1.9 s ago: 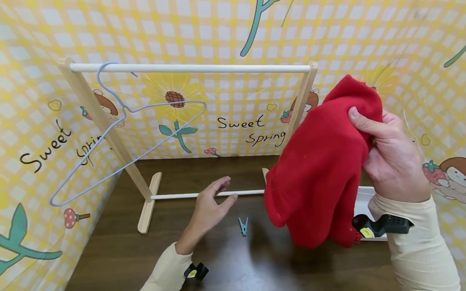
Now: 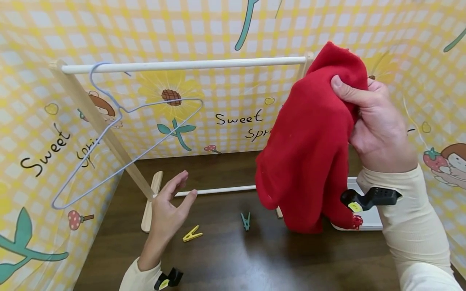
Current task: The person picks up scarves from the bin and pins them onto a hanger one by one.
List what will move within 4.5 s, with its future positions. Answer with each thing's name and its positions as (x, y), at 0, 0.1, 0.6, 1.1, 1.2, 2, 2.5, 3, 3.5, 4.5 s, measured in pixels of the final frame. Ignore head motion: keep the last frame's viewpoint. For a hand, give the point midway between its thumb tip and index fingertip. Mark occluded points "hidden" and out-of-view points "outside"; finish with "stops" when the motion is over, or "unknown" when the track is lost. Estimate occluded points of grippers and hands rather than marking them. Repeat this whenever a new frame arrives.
red fringed scarf: (312, 139) (311, 137) (306, 143) (292, 158) (292, 159) (290, 169) (283, 174) (278, 177) (275, 179) (276, 188)
left hand: (185, 181) (186, 181) (166, 174) (128, 160) (121, 156) (99, 129) (102, 120) (111, 115) (116, 111) (132, 115)
right hand: (323, 77) (325, 75) (320, 74) (308, 82) (305, 85) (293, 103) (284, 109) (277, 112) (270, 116) (266, 126)

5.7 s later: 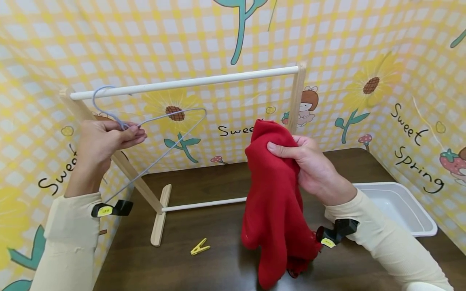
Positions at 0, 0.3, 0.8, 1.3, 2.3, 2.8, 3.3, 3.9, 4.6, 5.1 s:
red fringed scarf: (275, 202) (274, 202) (272, 204) (270, 204) (266, 204) (263, 202) (261, 198) (257, 196) (247, 194) (244, 194)
light blue wire hanger: (134, 140) (131, 139) (126, 138) (118, 137) (142, 160) (161, 168) (172, 169) (179, 170) (185, 171) (190, 172)
left hand: (134, 129) (133, 128) (127, 125) (121, 124) (145, 148) (163, 156) (173, 159) (180, 160) (186, 161) (191, 163)
right hand: (261, 142) (260, 143) (257, 146) (255, 146) (251, 147) (250, 145) (249, 139) (245, 133) (236, 127) (232, 124)

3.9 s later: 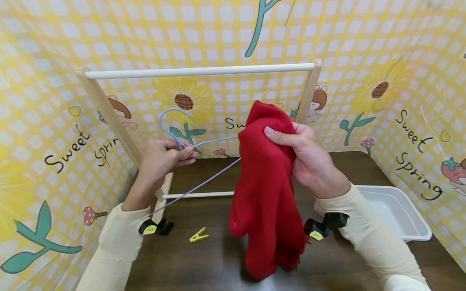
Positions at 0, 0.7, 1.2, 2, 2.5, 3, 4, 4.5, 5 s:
red fringed scarf: (266, 189) (257, 186) (254, 185) (243, 183) (239, 190) (238, 194) (236, 200) (238, 197) (235, 207)
light blue wire hanger: (187, 158) (193, 160) (198, 162) (203, 161) (201, 162) (201, 159) (205, 162) (206, 165) (204, 166)
left hand: (189, 149) (194, 151) (200, 153) (206, 152) (205, 152) (202, 147) (206, 152) (208, 155) (206, 157)
right hand: (259, 127) (251, 119) (247, 117) (233, 109) (233, 119) (244, 132) (243, 141) (247, 135) (239, 150)

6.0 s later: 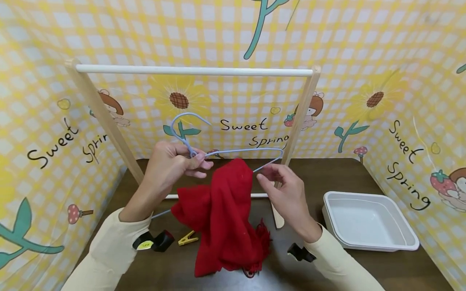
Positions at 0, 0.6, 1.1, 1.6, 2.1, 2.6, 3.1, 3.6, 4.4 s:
light blue wire hanger: (198, 165) (197, 166) (197, 168) (198, 170) (203, 173) (204, 170) (203, 171) (203, 170) (206, 172)
left hand: (200, 156) (200, 158) (200, 160) (200, 161) (205, 165) (207, 165) (206, 165) (206, 163) (210, 163)
right hand: (251, 175) (235, 199) (235, 203) (231, 210) (232, 189) (237, 171) (243, 181) (248, 173) (224, 196)

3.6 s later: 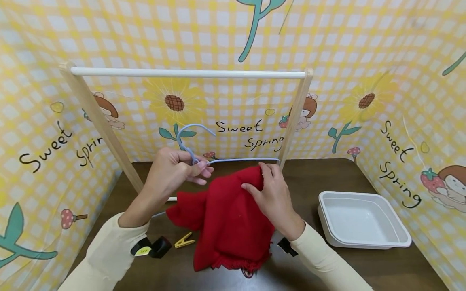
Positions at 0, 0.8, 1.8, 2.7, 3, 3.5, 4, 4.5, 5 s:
light blue wire hanger: (199, 171) (202, 173) (206, 176) (213, 178) (218, 179) (214, 177) (200, 168) (196, 166) (194, 168)
left hand: (201, 164) (206, 164) (209, 169) (215, 173) (221, 175) (217, 174) (203, 163) (200, 158) (199, 161)
right hand: (243, 174) (220, 197) (183, 210) (187, 192) (182, 194) (176, 207) (238, 198) (242, 194) (232, 206)

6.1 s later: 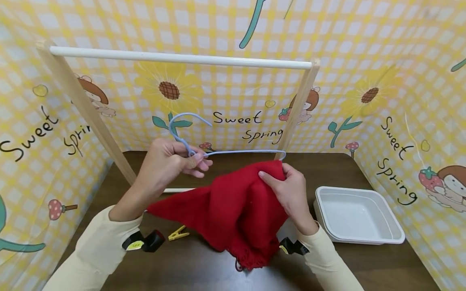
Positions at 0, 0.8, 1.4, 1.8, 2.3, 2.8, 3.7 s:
red fringed scarf: (233, 210) (232, 212) (224, 213) (227, 214) (231, 215) (232, 216) (222, 222)
light blue wire hanger: (197, 162) (197, 158) (199, 153) (202, 156) (212, 161) (221, 163) (211, 163)
left hand: (199, 158) (201, 150) (204, 147) (207, 151) (216, 156) (224, 160) (215, 158)
right hand: (256, 172) (271, 177) (193, 195) (175, 191) (181, 182) (179, 175) (218, 191)

